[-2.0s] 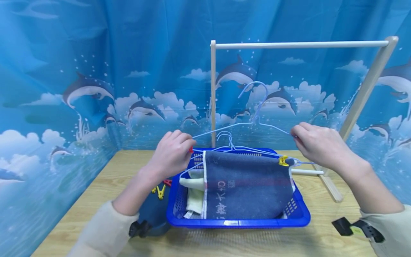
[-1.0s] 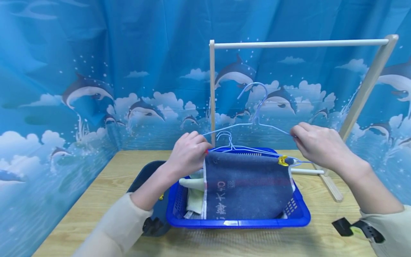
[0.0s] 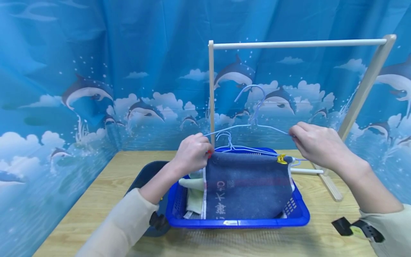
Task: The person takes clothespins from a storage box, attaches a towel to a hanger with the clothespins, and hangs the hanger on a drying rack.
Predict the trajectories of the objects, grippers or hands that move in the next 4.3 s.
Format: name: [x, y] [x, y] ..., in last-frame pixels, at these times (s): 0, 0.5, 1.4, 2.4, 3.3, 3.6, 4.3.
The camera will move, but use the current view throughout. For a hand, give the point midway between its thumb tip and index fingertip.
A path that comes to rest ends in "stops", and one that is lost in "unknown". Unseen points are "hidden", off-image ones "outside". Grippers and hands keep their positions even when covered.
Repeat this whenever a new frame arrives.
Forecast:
light blue wire hanger: [253, 125] [254, 125] [254, 124] [263, 111] [298, 95] [314, 92] [334, 87]
dark blue towel: [247, 186] [247, 186] [247, 186] [250, 184] [264, 174] [272, 174] [286, 168]
red clothespin: [210, 153] [210, 153] hidden [214, 146] [236, 127] [247, 122] [262, 118]
yellow clothespin: [282, 159] [282, 156] [283, 158] [291, 151] [317, 145] [330, 144] [346, 141]
left hand: [209, 153] [209, 153] [211, 152] [207, 145] [197, 139] [201, 136] [213, 129]
right hand: [291, 137] [293, 136] [293, 137] [303, 126] [340, 119] [356, 118] [375, 115]

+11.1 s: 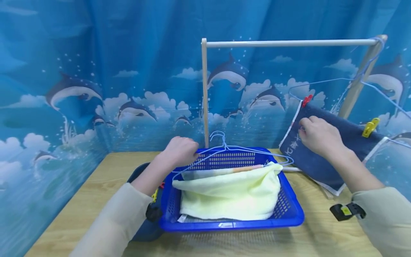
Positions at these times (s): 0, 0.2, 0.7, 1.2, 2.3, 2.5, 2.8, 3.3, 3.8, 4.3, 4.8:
light blue wire hanger: [225, 147] [225, 147] [225, 147] [225, 147] [227, 148] [228, 149] [229, 147] [232, 145] [238, 139] [240, 137] [250, 125]
left hand: [194, 156] [186, 162] [170, 180] [166, 189] [166, 190] [165, 189] stops
right hand: [301, 130] [290, 135] [269, 144] [259, 152] [266, 157] [269, 158] [269, 157] [272, 156] [278, 153] [282, 150] [290, 142]

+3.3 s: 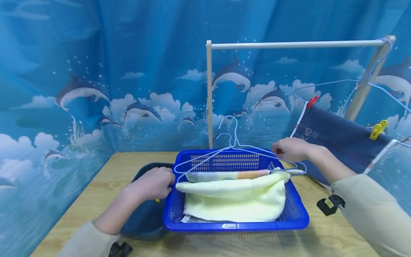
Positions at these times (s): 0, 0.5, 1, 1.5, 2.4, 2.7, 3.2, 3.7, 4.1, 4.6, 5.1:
light blue wire hanger: [236, 146] [242, 140] [244, 138] [254, 127] [257, 114] [259, 114] [261, 115] [261, 118] stops
pale yellow towel: [234, 197] [234, 196] [235, 195] [234, 192] [235, 177] [236, 178] [238, 178] stops
left hand: [167, 187] [167, 187] [167, 187] [167, 188] [166, 189] [163, 187] [160, 175] [162, 174] [164, 181] [166, 183] [168, 188]
right hand: [277, 158] [282, 155] [286, 152] [295, 144] [300, 134] [302, 135] [305, 136] [305, 138] stops

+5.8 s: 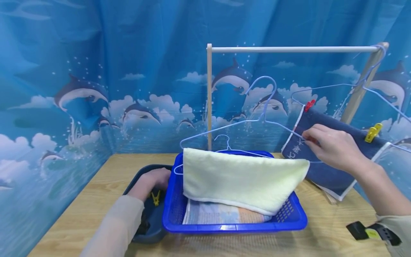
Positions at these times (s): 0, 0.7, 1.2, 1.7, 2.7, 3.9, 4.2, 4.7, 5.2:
red clothespin: hidden [155, 182] [161, 167] [160, 156] [165, 149] [182, 158] [195, 158] [210, 160] [226, 159]
left hand: [169, 187] [163, 181] [161, 169] [161, 159] [167, 153] [185, 159] [198, 159] [213, 160] [228, 159]

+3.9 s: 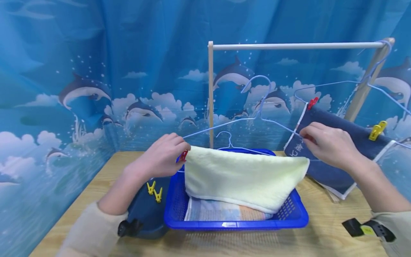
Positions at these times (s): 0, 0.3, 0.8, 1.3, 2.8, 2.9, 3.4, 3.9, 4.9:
light blue wire hanger: [258, 119] [257, 118] [257, 118] [255, 119] [249, 118] stops
red clothespin: [183, 156] [196, 156] [211, 157] [226, 156] [256, 158] [262, 160] [277, 158] [286, 155] hidden
left hand: [186, 157] [199, 157] [214, 158] [228, 157] [259, 157] [264, 157] [278, 155] [287, 150] [293, 155]

